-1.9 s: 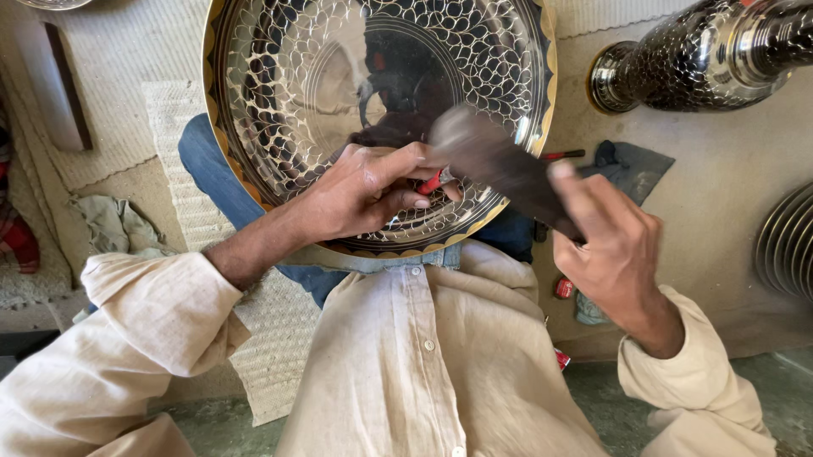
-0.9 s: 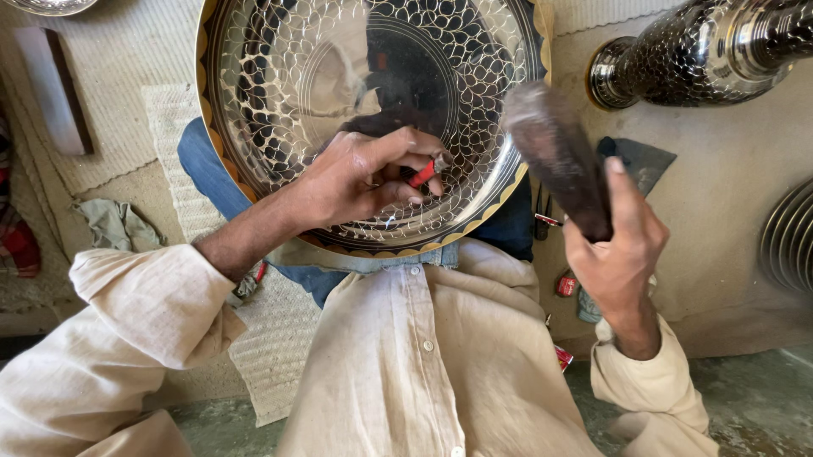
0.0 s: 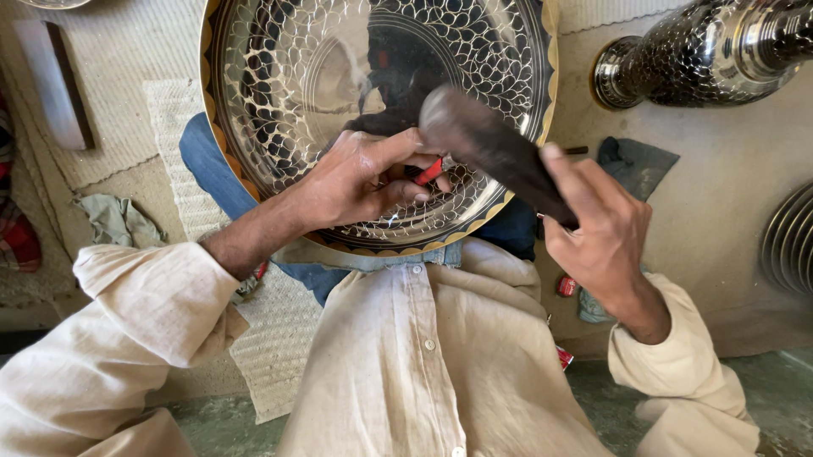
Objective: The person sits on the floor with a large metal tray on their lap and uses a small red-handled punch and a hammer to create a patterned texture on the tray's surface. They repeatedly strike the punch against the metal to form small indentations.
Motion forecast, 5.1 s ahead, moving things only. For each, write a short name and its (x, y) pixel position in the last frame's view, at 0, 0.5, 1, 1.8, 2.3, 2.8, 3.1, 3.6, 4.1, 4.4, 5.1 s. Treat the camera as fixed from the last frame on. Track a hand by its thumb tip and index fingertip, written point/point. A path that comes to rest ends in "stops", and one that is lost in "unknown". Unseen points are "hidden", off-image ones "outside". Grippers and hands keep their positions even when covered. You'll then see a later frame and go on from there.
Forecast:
small red-handled metal punch: (431, 171) (433, 172) (437, 170) (419, 149) (403, 138) (367, 108) (438, 155) stops
dark wooden mallet stick: (500, 152) (547, 135) (558, 129) (529, 118) (697, 122) (701, 162) (677, 134) (707, 141) (501, 127) (519, 99) (574, 92)
left hand: (430, 198)/(451, 146) (434, 197)/(452, 149) (430, 192)/(454, 149) (416, 172)/(425, 124) (412, 161)/(409, 113) (380, 138)/(362, 86) (437, 179)/(441, 128) (435, 180)/(442, 134) (437, 175)/(444, 129) (435, 173)/(441, 123) (429, 174)/(444, 126)
right hand: (557, 203)/(552, 143) (546, 206)/(586, 121) (555, 195)/(587, 131) (566, 176)/(587, 116) (592, 174)/(737, 126) (589, 219)/(714, 177) (569, 215)/(682, 161) (597, 192)/(744, 156) (570, 175)/(546, 105) (562, 165)/(592, 83) (553, 175)/(576, 100)

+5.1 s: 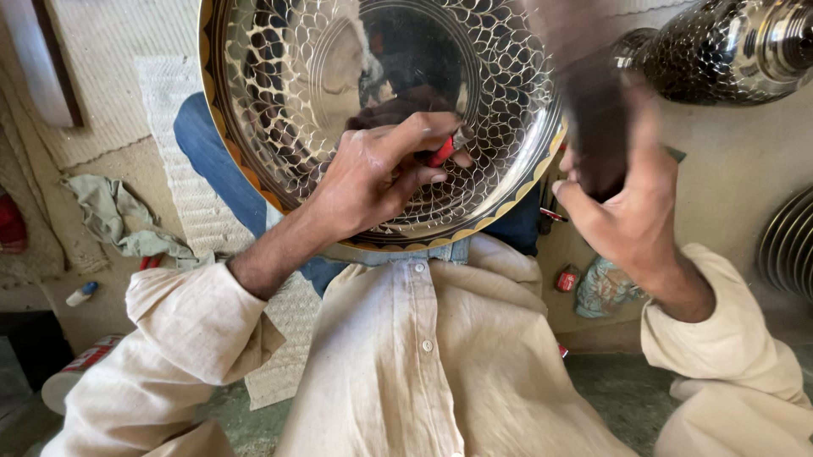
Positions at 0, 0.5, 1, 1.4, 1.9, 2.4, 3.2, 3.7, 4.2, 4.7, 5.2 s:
dark wooden mallet stick: (589, 89) (613, 90) (633, 83) (499, 126) (554, 90) (575, 88) (565, 88) (605, 85) (497, 120) (506, 116) (552, 87)
left hand: (435, 171)/(454, 123) (436, 170)/(451, 126) (438, 169)/(449, 123) (433, 172)/(451, 131) (428, 165)/(443, 117) (435, 169)/(446, 120) (431, 170)/(442, 121) (429, 169)/(443, 116) (430, 173)/(440, 128) (426, 172)/(442, 123) (427, 168)/(437, 119)
right hand: (563, 174)/(592, 98) (563, 172)/(627, 78) (568, 171)/(665, 83) (585, 171)/(556, 115) (558, 184)/(595, 79) (575, 169)/(611, 79) (570, 173)/(601, 74) (561, 174)/(628, 65) (583, 175)/(555, 107) (577, 162)/(561, 95) (573, 167)/(605, 76)

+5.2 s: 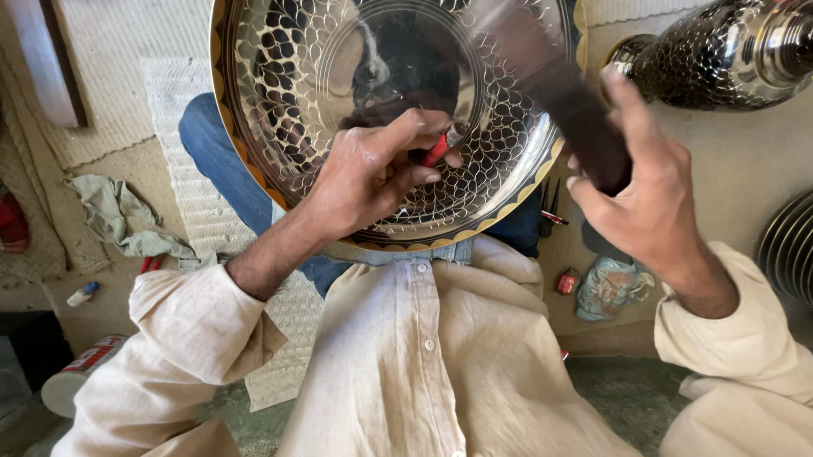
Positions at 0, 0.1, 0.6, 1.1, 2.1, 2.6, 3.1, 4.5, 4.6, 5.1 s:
small red-handled metal punch: (438, 150) (440, 149) (438, 153) (436, 156) (435, 156) (435, 157) (439, 159) (441, 165) stops
dark wooden mallet stick: (559, 91) (536, 97) (517, 117) (577, 88) (506, 130) (515, 117) (531, 110) (535, 143) (621, 113) (514, 156)
left hand: (435, 169)/(447, 121) (435, 170)/(449, 122) (433, 173)/(448, 127) (431, 176)/(442, 135) (430, 175)/(445, 131) (432, 180)/(443, 136) (433, 179)/(451, 139) (428, 183)/(454, 147) stops
right hand: (578, 171)/(611, 81) (582, 170)/(586, 93) (576, 186)/(581, 105) (570, 174)/(605, 80) (570, 190)/(552, 111) (578, 176)/(581, 107) (576, 181)/(597, 113) (567, 201)/(594, 134) (560, 209)/(626, 128) (574, 210)/(563, 151)

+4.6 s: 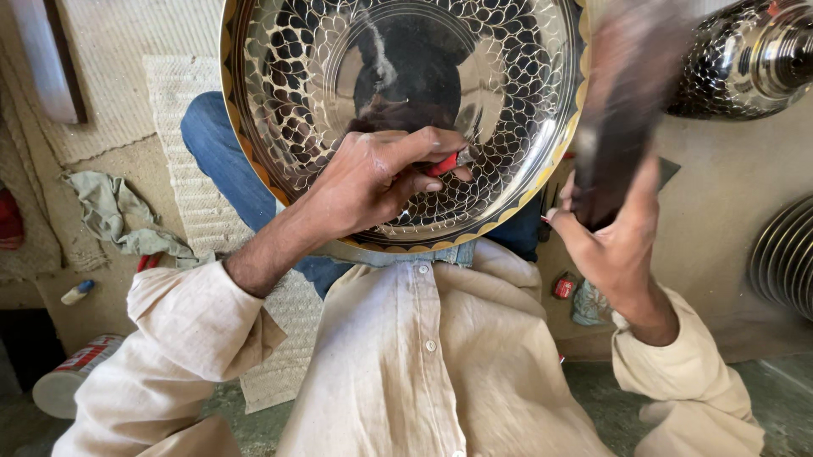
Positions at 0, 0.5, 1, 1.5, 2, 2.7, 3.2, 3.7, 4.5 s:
small red-handled metal punch: (446, 164) (443, 168) (444, 169) (445, 168) (420, 130) (412, 173) (421, 178) stops
dark wooden mallet stick: (622, 117) (515, 157) (522, 150) (553, 139) (674, 208) (615, 136) (532, 152) (533, 126) (493, 160)
left hand: (430, 182)/(457, 145) (433, 183)/(460, 145) (436, 184)/(455, 152) (430, 183)/(458, 152) (427, 151)/(425, 105) (417, 200)/(411, 140) (420, 207)/(421, 145) (421, 207)/(420, 146) (424, 206)/(424, 158)
right hand: (560, 210)/(626, 131) (573, 212)/(564, 153) (581, 202)/(575, 142) (575, 205)/(606, 135) (551, 209)/(648, 174) (545, 225)/(585, 190) (558, 219)/(581, 140) (574, 208)/(577, 113) (582, 216)/(540, 146)

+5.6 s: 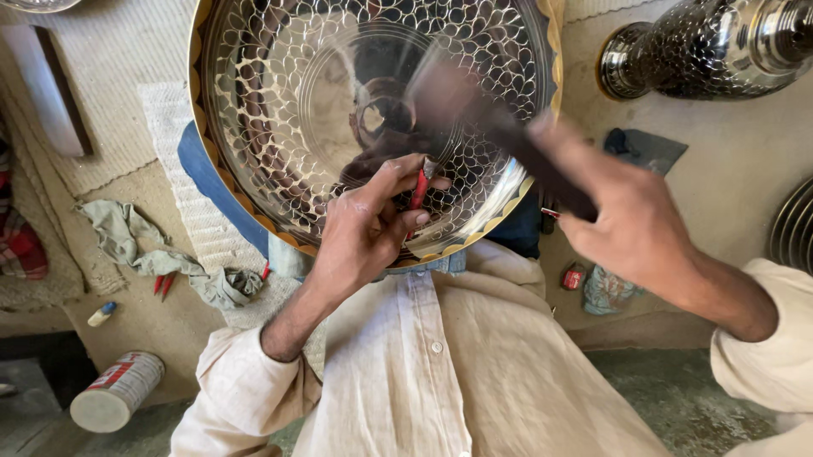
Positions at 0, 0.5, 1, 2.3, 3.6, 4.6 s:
small red-handled metal punch: (420, 188) (422, 190) (424, 190) (426, 198) (404, 184) (412, 185)
dark wooden mallet stick: (502, 131) (496, 166) (520, 136) (521, 149) (492, 133) (511, 103)
left hand: (418, 217)/(416, 160) (419, 221)/(420, 159) (422, 219)/(423, 160) (421, 220)/(430, 164) (416, 205)/(399, 163) (416, 208)/(404, 161)
right hand: (567, 205)/(545, 118) (574, 225)/(528, 140) (568, 222)/(564, 113) (573, 226)/(570, 123) (560, 189)/(543, 112) (564, 193)/(560, 79)

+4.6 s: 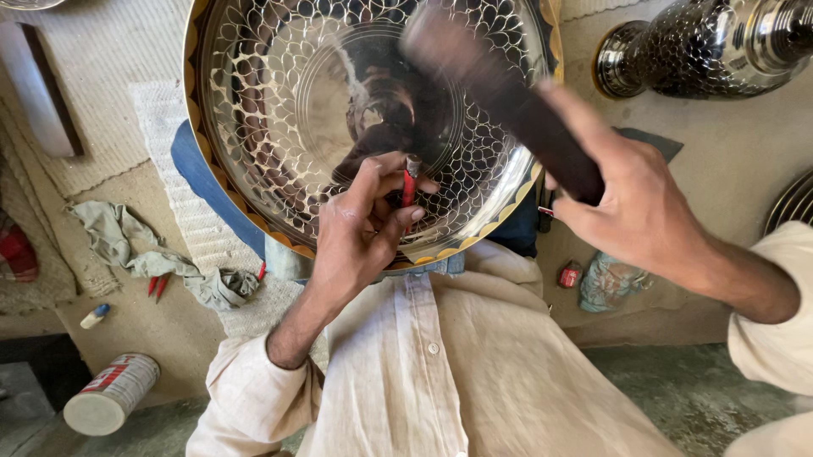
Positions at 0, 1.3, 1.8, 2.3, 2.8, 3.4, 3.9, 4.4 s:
small red-handled metal punch: (409, 185) (416, 186) (419, 183) (416, 191) (434, 189) (444, 207) (448, 201) (448, 199)
dark wooden mallet stick: (508, 104) (560, 89) (556, 87) (486, 164) (619, 173) (706, 258) (570, 140) (630, 117)
left hand: (414, 209)/(401, 162) (419, 205)/(411, 160) (416, 209)/(412, 162) (415, 214)/(411, 182) (433, 217)/(438, 162) (442, 231)/(462, 182) (443, 226)/(461, 176) (441, 223)/(461, 174)
right hand: (561, 194)/(557, 80) (558, 201)/(588, 63) (570, 189)/(591, 72) (587, 211)/(533, 145) (523, 215)/(574, 176) (625, 239)/(758, 215) (554, 225)/(598, 137) (555, 214)/(637, 125)

